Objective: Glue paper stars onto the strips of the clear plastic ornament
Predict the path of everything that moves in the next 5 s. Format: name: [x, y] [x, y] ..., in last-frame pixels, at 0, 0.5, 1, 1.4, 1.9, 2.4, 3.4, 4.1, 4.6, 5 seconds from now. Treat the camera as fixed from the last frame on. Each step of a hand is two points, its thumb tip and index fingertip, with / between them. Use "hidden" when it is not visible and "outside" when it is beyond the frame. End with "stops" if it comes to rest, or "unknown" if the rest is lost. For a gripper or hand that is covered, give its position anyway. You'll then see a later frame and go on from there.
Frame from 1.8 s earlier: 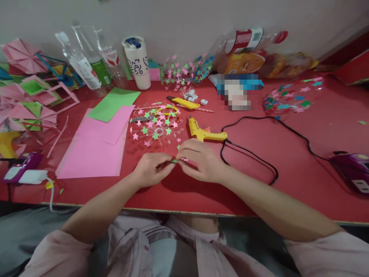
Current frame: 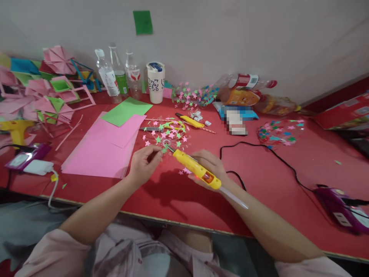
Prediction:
yellow hot glue gun: [196, 168] [191, 173] [192, 174] [192, 174] [192, 173] [200, 145] stops
small green paper star: [164, 151] [163, 152] [164, 152] [163, 151] [170, 159] [177, 166] [176, 171] [174, 158] stops
left hand: [161, 152]/[161, 157] [160, 153]/[160, 160] [159, 153]/[161, 160] [160, 153]/[161, 160] [159, 156]/[163, 157] [172, 166]/[172, 173] [174, 170]/[172, 176] [164, 158]/[165, 152] [167, 157]/[169, 153] [168, 159]/[170, 154]
right hand: [189, 174]/[187, 164] [184, 179]/[190, 175] [183, 178]/[192, 176] [183, 177]/[193, 176] [184, 176]/[194, 176] [204, 152]/[201, 145] [181, 170]/[179, 170] [176, 157]/[177, 160] [175, 157]/[175, 160] [175, 156]/[174, 158]

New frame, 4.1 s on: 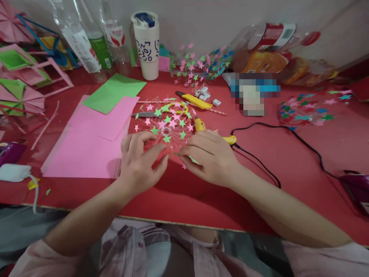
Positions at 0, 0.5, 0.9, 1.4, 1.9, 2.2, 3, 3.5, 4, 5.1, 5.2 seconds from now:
left hand: [164, 153]/[165, 147] [168, 151]/[169, 146] [169, 154]/[171, 148] [168, 152]/[171, 150] [169, 152]/[171, 149] [169, 150]/[171, 150] [168, 147]/[171, 147] [167, 145]/[170, 147] [166, 147]/[169, 147] [165, 158]/[162, 154] [170, 166]/[170, 166]
right hand: [180, 153]/[181, 156] [179, 152]/[179, 155] [179, 151]/[177, 153] [179, 148]/[178, 152] [178, 148]/[177, 151] [179, 148]/[176, 151] [180, 147]/[175, 148] [179, 147]/[174, 147] [175, 148]/[173, 148] [195, 161]/[194, 160] [194, 159]/[194, 158]

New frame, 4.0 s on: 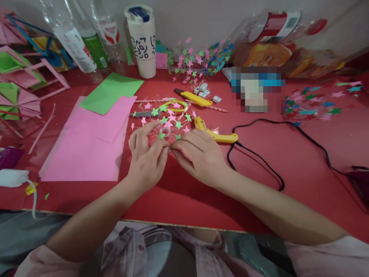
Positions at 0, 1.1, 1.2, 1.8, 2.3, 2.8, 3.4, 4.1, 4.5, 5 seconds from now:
yellow hot glue gun: [210, 133] [210, 133] [210, 133] [210, 133] [210, 133] [210, 133] [212, 124] [207, 179] stops
small green paper star: hidden hidden hidden hidden [182, 173] [181, 175] [160, 158] [160, 151] stops
left hand: [164, 148]/[167, 148] [163, 160]/[160, 156] [168, 168]/[169, 168] [184, 178]/[181, 179] [183, 174]/[177, 188] [176, 177]/[176, 184] [157, 161]/[158, 170] [158, 155]/[160, 166] stops
right hand: [174, 149]/[171, 149] [195, 161]/[194, 160] [194, 159]/[194, 157] [193, 159]/[192, 159] [191, 177]/[186, 172] [205, 154]/[197, 151] [220, 134]/[216, 123] [201, 173]/[200, 173] [199, 175]/[205, 176] [199, 173]/[210, 177]

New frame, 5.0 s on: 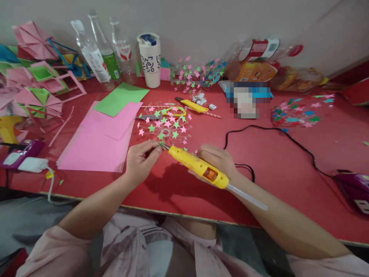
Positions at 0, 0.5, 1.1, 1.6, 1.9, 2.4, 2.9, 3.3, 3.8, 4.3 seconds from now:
yellow hot glue gun: [198, 166] [197, 167] [208, 126] [206, 135] stops
small green paper star: [161, 144] [162, 143] [179, 160] [178, 160] [179, 161] [180, 163] [188, 148] [180, 151] [177, 151] [177, 149]
left hand: [159, 147]/[159, 156] [159, 147]/[159, 156] [177, 162]/[177, 170] [177, 162]/[175, 169] [178, 163]/[176, 169] [178, 165]/[175, 172] [172, 150]/[172, 145] [170, 148]/[172, 141] [169, 149]/[174, 144] [170, 150]/[175, 146]
right hand: [192, 163]/[201, 168] [194, 162]/[201, 167] [208, 137]/[211, 127] [200, 149]/[197, 149] [184, 165]/[184, 169] [187, 166]/[183, 170] [193, 149]/[192, 154] [184, 152]/[186, 155] [180, 151]/[181, 153] [181, 148]/[181, 150]

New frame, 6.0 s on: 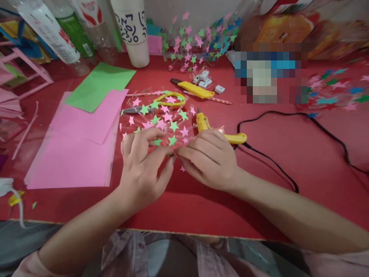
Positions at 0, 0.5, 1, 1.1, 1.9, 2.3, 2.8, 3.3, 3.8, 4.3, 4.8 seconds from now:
clear plastic ornament with pink and green stars: [157, 125] [157, 125] [158, 124] [159, 124] [158, 123] [159, 122] [140, 116] [152, 127] [151, 123] [148, 125] [148, 127]
left hand: [168, 155]/[171, 152] [167, 147]/[169, 149] [167, 146]/[168, 149] [168, 148]/[168, 148] [167, 149]/[166, 149] [161, 150]/[164, 148] [156, 145]/[158, 148] [165, 155]/[167, 158] [162, 152]/[165, 151] [160, 157]/[161, 148] [137, 128]/[141, 110]
right hand: [181, 154]/[176, 152] [181, 153]/[176, 153] [181, 153]/[178, 154] [181, 153]/[178, 154] [180, 153]/[178, 155] [181, 154]/[179, 154] [168, 143]/[169, 144] [168, 126]/[162, 112] [176, 125]/[170, 118] [177, 126]/[169, 118] [168, 130]/[164, 114]

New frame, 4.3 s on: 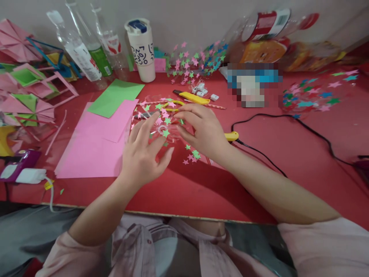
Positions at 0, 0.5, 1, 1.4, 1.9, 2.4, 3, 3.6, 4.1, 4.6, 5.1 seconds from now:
yellow hot glue gun: [225, 136] [225, 136] [225, 136] [225, 136] [225, 136] [225, 136] [225, 136] [205, 132] [226, 164] [215, 169] [213, 168]
small green paper star: hidden hidden hidden hidden hidden [190, 156] [192, 160] [188, 160] [172, 147] [167, 141] [167, 140]
left hand: [167, 147]/[168, 141] [151, 124]/[154, 112] [141, 121]/[137, 108] [185, 173]/[187, 173] [193, 170]/[188, 173] [192, 161]/[190, 169] [188, 163]/[187, 172] [185, 161]/[182, 173] [167, 153]/[171, 162] [163, 146]/[167, 154] [163, 147]/[167, 156]
right hand: [180, 124]/[174, 119] [173, 127]/[170, 115] [183, 120]/[181, 108] [191, 149]/[194, 148] [188, 145]/[191, 147] [193, 163]/[192, 164] [196, 160]/[194, 164] [215, 139]/[207, 132] [211, 167]/[210, 154] [200, 175]/[206, 168] [199, 173]/[210, 170]

